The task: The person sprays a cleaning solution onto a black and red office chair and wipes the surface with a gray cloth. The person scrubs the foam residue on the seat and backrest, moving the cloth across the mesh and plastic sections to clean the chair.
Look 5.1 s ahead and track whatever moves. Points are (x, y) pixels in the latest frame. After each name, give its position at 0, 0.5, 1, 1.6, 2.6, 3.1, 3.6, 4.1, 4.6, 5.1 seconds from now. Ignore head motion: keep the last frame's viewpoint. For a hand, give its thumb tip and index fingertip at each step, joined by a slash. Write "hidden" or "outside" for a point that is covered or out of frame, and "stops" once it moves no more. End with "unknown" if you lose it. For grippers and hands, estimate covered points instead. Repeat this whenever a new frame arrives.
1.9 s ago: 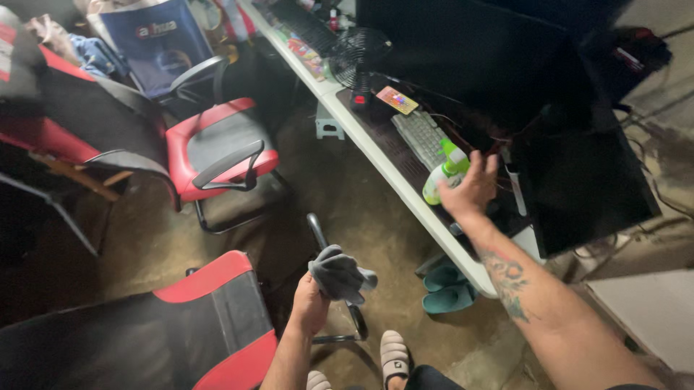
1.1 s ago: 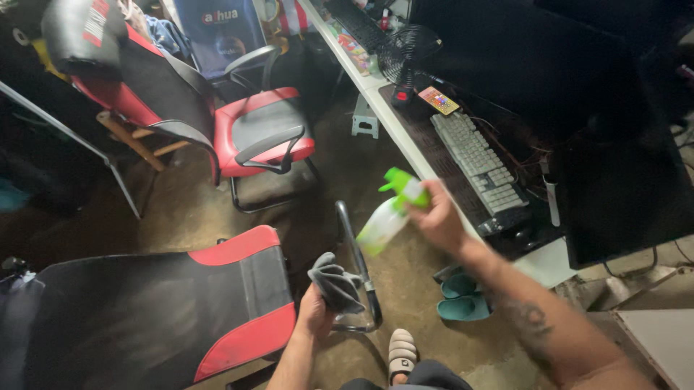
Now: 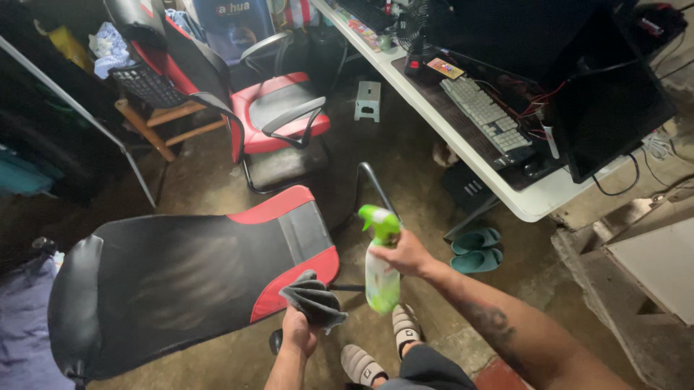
green and white spray bottle: (382, 263) (377, 254) (374, 251) (374, 259) (373, 273) (379, 286) (389, 293) (388, 295) (387, 299) (386, 286)
gray cloth: (314, 300) (314, 286) (318, 282) (321, 278) (316, 287) (308, 293) (309, 289) (302, 296) (299, 302) (300, 302)
left hand: (294, 289)/(307, 278) (292, 274)/(311, 264) (293, 273)/(313, 260) (300, 270)/(322, 261) (292, 279)/(315, 269) (288, 285)/(303, 273) (285, 283)/(302, 269) (280, 290)/(296, 277) (276, 296)/(294, 282) (277, 298)/(295, 288)
right hand: (374, 246)/(377, 237) (369, 244)/(374, 233) (366, 249)/(368, 242) (364, 251)/(371, 244) (358, 260)/(366, 250) (362, 264)/(368, 243) (364, 269)/(371, 257) (359, 272)/(361, 262) (357, 278)/(355, 270) (358, 260)/(363, 253)

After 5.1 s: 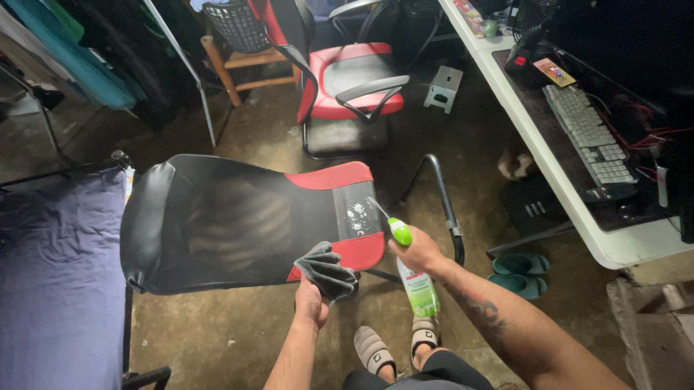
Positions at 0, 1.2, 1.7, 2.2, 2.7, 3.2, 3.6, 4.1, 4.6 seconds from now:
green and white spray bottle: (414, 275) (383, 231) (381, 224) (380, 226) (378, 223) (400, 228) (422, 277) (410, 288) (430, 286)
gray cloth: (326, 271) (307, 274) (306, 275) (306, 276) (305, 276) (306, 276) (295, 281) (287, 288) (290, 287)
left hand: (306, 262)/(324, 256) (288, 266)/(304, 258) (285, 267)/(304, 259) (286, 271)/(303, 262) (288, 269)/(302, 258) (290, 271)/(301, 260) (271, 276)/(287, 262) (264, 282)/(281, 269) (267, 281)/(285, 267)
right hand: (390, 243)/(397, 237) (356, 207)/(358, 200) (352, 203)/(354, 197) (346, 204)/(350, 198) (346, 201)/(349, 196) (372, 201)/(376, 197) (388, 260)/(386, 250) (377, 272)/(371, 259) (397, 268)/(394, 259)

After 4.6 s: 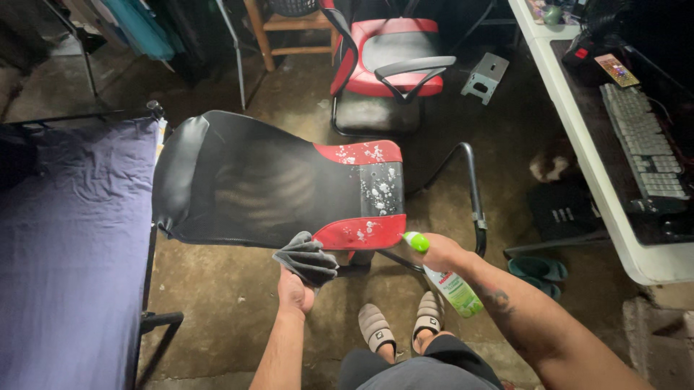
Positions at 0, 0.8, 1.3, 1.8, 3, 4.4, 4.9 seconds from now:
green and white spray bottle: (446, 278) (426, 277) (463, 276) (495, 266) outside outside outside
gray cloth: (307, 259) (301, 262) (316, 250) (344, 224) (537, 214) (535, 219) (487, 267)
left hand: (285, 250)/(304, 239) (279, 252)/(297, 240) (292, 240)/(311, 229) (324, 215)/(344, 211) (519, 191)/(542, 193) (518, 196)/(540, 206) (487, 242)/(497, 256)
right hand: (414, 255)/(412, 246) (395, 257)/(394, 248) (425, 252)/(426, 245) (443, 238)/(456, 216) outside (585, 251)/(589, 256) (492, 280)/(484, 270)

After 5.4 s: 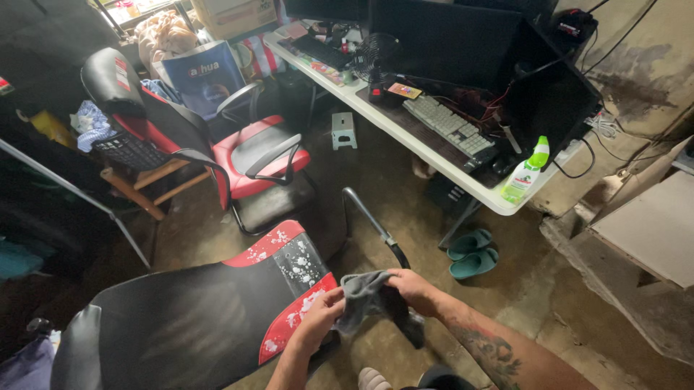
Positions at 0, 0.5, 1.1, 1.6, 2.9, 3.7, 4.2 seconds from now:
gray cloth: (372, 301) (376, 291) (363, 307) (364, 309) (377, 297) (354, 292) (351, 300)
left hand: (351, 301)/(361, 292) (366, 305)/(367, 288) (346, 301)/(344, 290) (344, 293)/(340, 295) (349, 302)/(342, 299) (371, 309)/(359, 293) (359, 312)/(353, 301)
right hand: (384, 282)/(375, 284) (381, 278)/(372, 271) (380, 293)/(378, 287) (380, 300)/(382, 294) (381, 272)/(379, 278) (364, 280)/(357, 281) (355, 295)/(347, 291)

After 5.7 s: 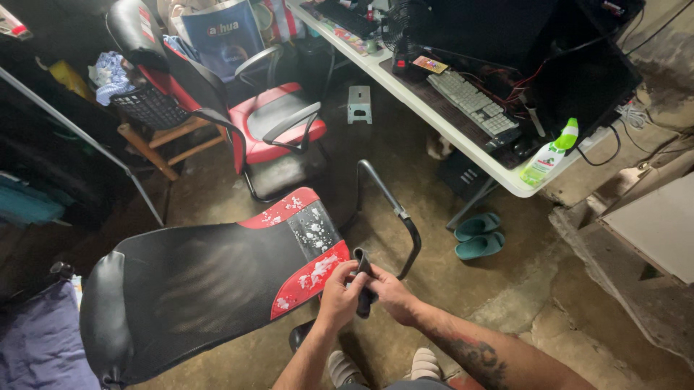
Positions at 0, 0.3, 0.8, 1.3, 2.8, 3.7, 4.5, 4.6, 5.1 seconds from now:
gray cloth: (363, 282) (358, 285) (350, 284) (350, 288) (354, 288) (348, 289) (369, 287) (375, 287) (382, 277)
left hand: (364, 275)/(362, 266) (352, 279)/(353, 274) (349, 288)/(348, 274) (349, 286)/(351, 278) (344, 287)/(349, 279) (341, 293)/(341, 289) (344, 294)/(344, 289) (347, 297)/(347, 293) (340, 293)/(341, 290)
right hand: (365, 276)/(353, 269) (365, 271)/(352, 261) (356, 284)/(348, 262) (356, 287)/(347, 268) (364, 277)/(346, 287) (356, 280)/(351, 275) (374, 277)/(370, 269) (380, 278)/(377, 271) (385, 274)/(382, 266)

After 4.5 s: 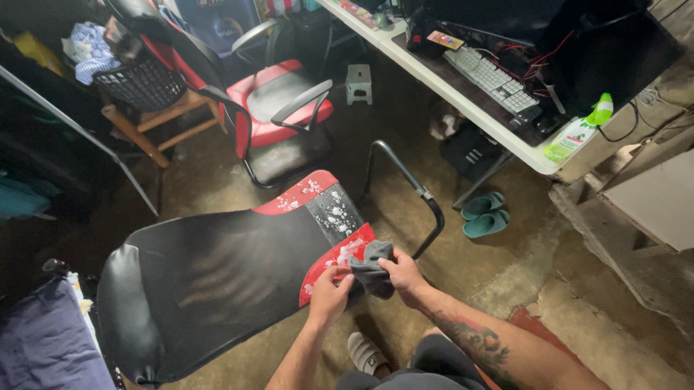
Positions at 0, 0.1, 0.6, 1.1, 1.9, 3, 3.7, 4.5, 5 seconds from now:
gray cloth: (374, 270) (381, 269) (386, 258) (391, 231) (406, 217) (356, 230) (333, 243) (343, 234) (375, 212)
left hand: (350, 278)/(349, 273) (352, 280)/(351, 276) (342, 277)/(342, 273) (344, 262)/(341, 260) (315, 277)/(310, 272) (257, 282)/(229, 280) (258, 282)/(233, 278) (269, 274)/(254, 269) (326, 259)/(317, 250)
right hand: (379, 259)/(374, 251) (385, 260)/(381, 253) (390, 255)/(386, 247) (395, 232)/(392, 225) (410, 221)/(414, 213) (364, 245)/(356, 231) (340, 265)/(331, 252) (344, 258)/(341, 240) (382, 222)/(382, 201)

